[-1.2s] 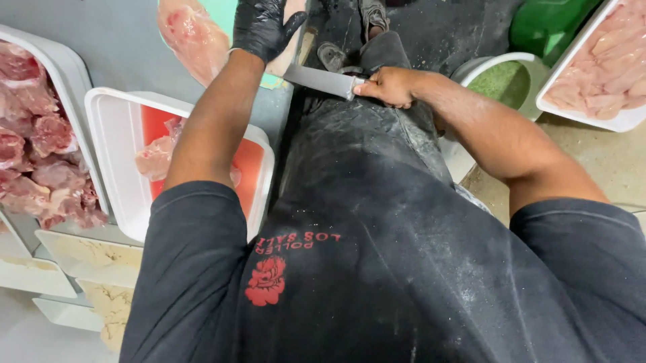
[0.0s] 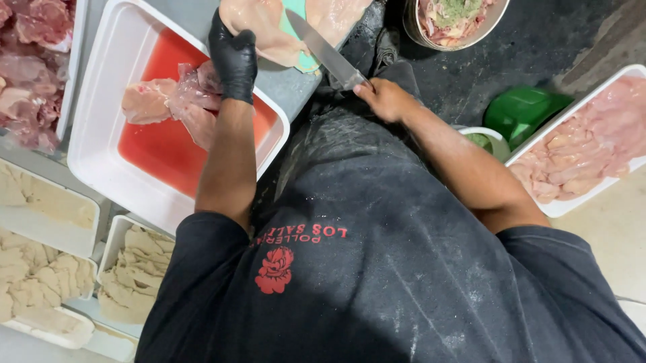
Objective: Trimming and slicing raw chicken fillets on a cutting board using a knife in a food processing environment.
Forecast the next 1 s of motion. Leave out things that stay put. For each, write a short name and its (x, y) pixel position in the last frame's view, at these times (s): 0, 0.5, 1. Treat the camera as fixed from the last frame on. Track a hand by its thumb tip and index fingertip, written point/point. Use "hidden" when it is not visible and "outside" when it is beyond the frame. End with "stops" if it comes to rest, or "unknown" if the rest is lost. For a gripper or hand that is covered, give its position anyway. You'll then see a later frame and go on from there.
large kitchen knife: (328, 55) (356, 77) (460, 39)
thick raw chicken breast: (260, 26) outside outside
thin sliced chicken fillet: (333, 18) (333, 18) (361, 5)
left hand: (247, 36)/(240, 16) (227, 17)/(224, 7) outside
right hand: (356, 90)/(368, 99) (389, 108)/(405, 115) (465, 95)/(469, 108)

